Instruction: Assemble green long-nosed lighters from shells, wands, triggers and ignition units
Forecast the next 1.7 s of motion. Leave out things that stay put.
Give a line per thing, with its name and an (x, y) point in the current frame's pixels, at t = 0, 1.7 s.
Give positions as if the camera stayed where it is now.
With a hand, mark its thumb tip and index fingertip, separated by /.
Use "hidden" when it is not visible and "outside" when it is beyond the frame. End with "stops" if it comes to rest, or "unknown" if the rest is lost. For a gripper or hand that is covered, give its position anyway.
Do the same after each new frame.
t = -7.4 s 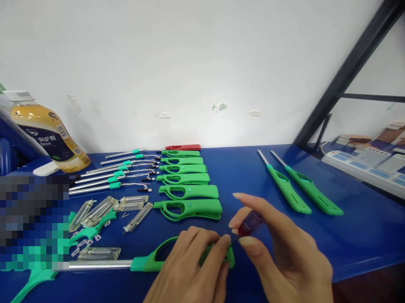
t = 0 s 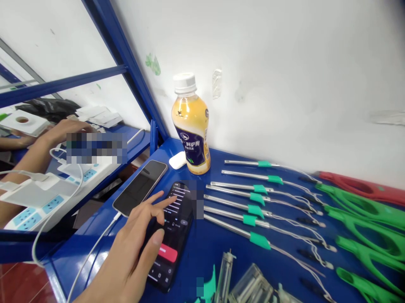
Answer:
left hand: (163, 225)/(163, 226) (138, 253)/(153, 251)

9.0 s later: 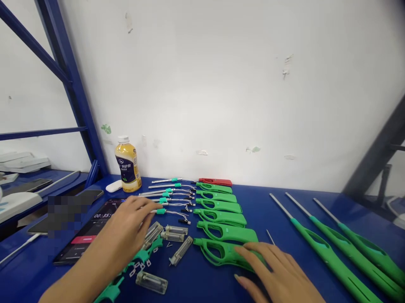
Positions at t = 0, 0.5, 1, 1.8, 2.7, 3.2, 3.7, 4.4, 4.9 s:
green shell cover half: (229, 252) (231, 258) (300, 241) (295, 254) stops
green shell base half: (229, 259) (228, 265) (230, 264) (235, 291) outside outside stops
metal wand with teal collar and wires: (159, 211) (159, 210) (161, 210) (167, 226) (170, 285) outside outside outside outside
left hand: (153, 210)/(162, 209) (156, 211)/(157, 201) (158, 216)/(158, 205) (161, 233)/(162, 228) unknown
right hand: (240, 275)/(234, 250) (237, 271)/(229, 256) (291, 245)/(296, 237) outside/(246, 296) unknown

